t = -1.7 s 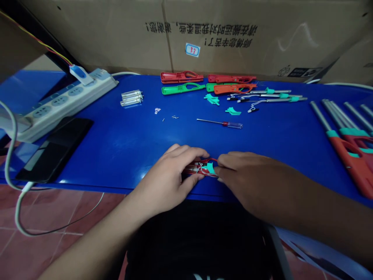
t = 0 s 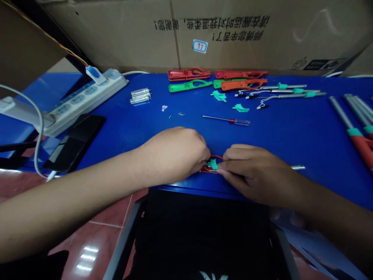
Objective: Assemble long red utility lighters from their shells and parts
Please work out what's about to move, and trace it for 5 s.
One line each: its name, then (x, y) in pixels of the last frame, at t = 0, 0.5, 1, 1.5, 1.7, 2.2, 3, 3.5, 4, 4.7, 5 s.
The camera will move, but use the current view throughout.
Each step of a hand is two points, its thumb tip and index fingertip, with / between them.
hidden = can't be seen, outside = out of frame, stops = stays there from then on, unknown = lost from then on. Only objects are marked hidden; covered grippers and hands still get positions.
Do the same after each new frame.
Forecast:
left hand: (201, 161)/(199, 167) (200, 163)/(207, 164) (202, 165)/(209, 164) (202, 165)/(207, 161) (201, 164)/(208, 162) (200, 161)/(204, 165) (197, 164)/(203, 164) (200, 164)/(204, 165) (198, 162)/(206, 166) (202, 164)/(199, 164) (202, 165)/(202, 167)

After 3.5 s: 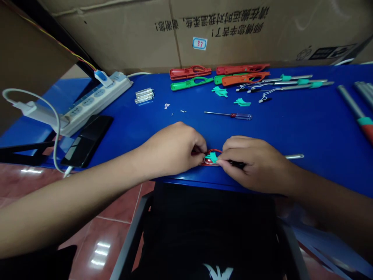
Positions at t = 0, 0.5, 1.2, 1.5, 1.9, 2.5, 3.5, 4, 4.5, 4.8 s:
left hand: (201, 157)/(206, 158) (200, 155)/(207, 159) (204, 157)/(201, 157) (204, 158)/(204, 160) (204, 160)/(204, 158) (200, 155)/(199, 158) (203, 167)/(212, 159) (201, 166)/(214, 164) (199, 167)/(213, 166) (201, 166)/(210, 162)
right hand: (222, 161)/(220, 168) (224, 159)/(223, 167) (226, 158)/(226, 167) (226, 159)/(226, 165) (226, 159)/(225, 165) (226, 159)/(224, 165) (224, 153)/(224, 161) (226, 160)/(223, 167) (224, 164)/(225, 172) (225, 165)/(226, 172)

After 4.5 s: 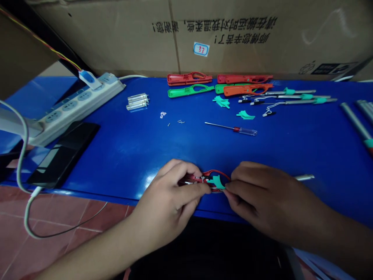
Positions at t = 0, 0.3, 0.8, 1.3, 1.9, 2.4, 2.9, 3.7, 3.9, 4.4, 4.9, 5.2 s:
left hand: (199, 193)/(216, 192) (202, 192)/(212, 186) (201, 189)/(214, 187) (198, 190)/(215, 192) (197, 189)/(219, 191) (206, 195)/(216, 190) (208, 190)/(219, 191) (207, 196)/(216, 188) (200, 192)/(205, 168) (201, 192)/(206, 178) (201, 191)/(206, 178) (203, 191)/(210, 179)
right hand: (229, 190)/(229, 199) (230, 192)/(230, 199) (232, 187)/(233, 197) (231, 189)/(237, 201) (233, 191)/(238, 201) (233, 185)/(231, 191) (234, 185)/(231, 192) (232, 192)/(238, 204) (231, 191)/(242, 205) (231, 194)/(239, 207) (225, 189)/(234, 203) (231, 190)/(232, 199)

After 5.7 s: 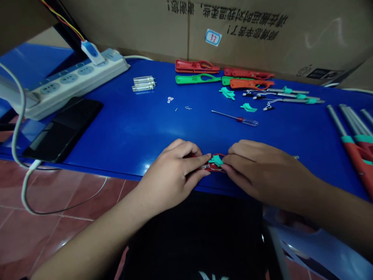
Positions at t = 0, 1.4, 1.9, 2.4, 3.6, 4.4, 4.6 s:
teal plastic trigger: (216, 161) (218, 163) (216, 160) (220, 161) (230, 173) (229, 163) (224, 166)
left hand: (208, 170)/(214, 157) (203, 170)/(216, 171) (203, 169)/(219, 172) (200, 168)/(224, 168) (200, 168)/(222, 170) (199, 169)/(225, 171) (198, 169)/(220, 174)
right hand: (227, 167)/(229, 170) (238, 173)/(227, 173) (224, 169)/(242, 176) (234, 162)/(241, 170) (248, 184)/(241, 180) (244, 171)/(237, 171) (240, 173)/(233, 172)

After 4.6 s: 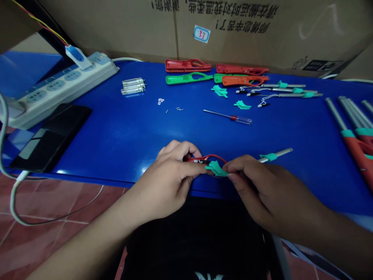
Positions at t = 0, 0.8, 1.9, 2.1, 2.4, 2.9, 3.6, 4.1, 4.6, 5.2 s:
teal plastic trigger: (216, 169) (220, 163) (217, 166) (215, 164) (212, 164) (212, 165) (211, 165) stops
left hand: (190, 172)/(212, 177) (193, 171)/(212, 173) (194, 172)/(217, 173) (195, 172)/(217, 174) (195, 172)/(215, 175) (195, 172)/(206, 171) (196, 172)/(204, 171) (198, 175)/(203, 162) (191, 172)/(200, 165) (190, 172)/(195, 166)
right hand: (232, 175)/(225, 174) (237, 175)/(232, 172) (230, 173)/(228, 175) (231, 173)/(228, 172) (227, 172)/(223, 171) (224, 171)/(224, 175) (223, 173)/(225, 179) (221, 168)/(216, 176) (220, 168)/(215, 175) (220, 167)/(214, 173)

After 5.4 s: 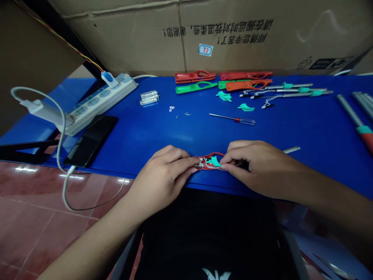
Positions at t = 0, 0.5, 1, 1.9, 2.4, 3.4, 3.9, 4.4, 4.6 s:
clear fuel tank: (197, 165) (197, 163) (197, 166) (197, 167) (197, 167) (198, 173) (196, 167) stops
left hand: (196, 169)/(203, 161) (194, 169)/(201, 160) (196, 172)/(202, 162) (197, 172)/(202, 165) (194, 174)/(201, 167) (194, 179)/(201, 172) (197, 169)/(202, 164) (196, 165)/(202, 161) (196, 165)/(202, 160)
right hand: (225, 163)/(220, 170) (226, 163)/(221, 171) (224, 164)/(219, 170) (224, 165)/(221, 171) (213, 166)/(207, 171) (209, 170)/(206, 175) (209, 165)/(210, 169) (214, 159)/(208, 162) (225, 159)/(222, 162)

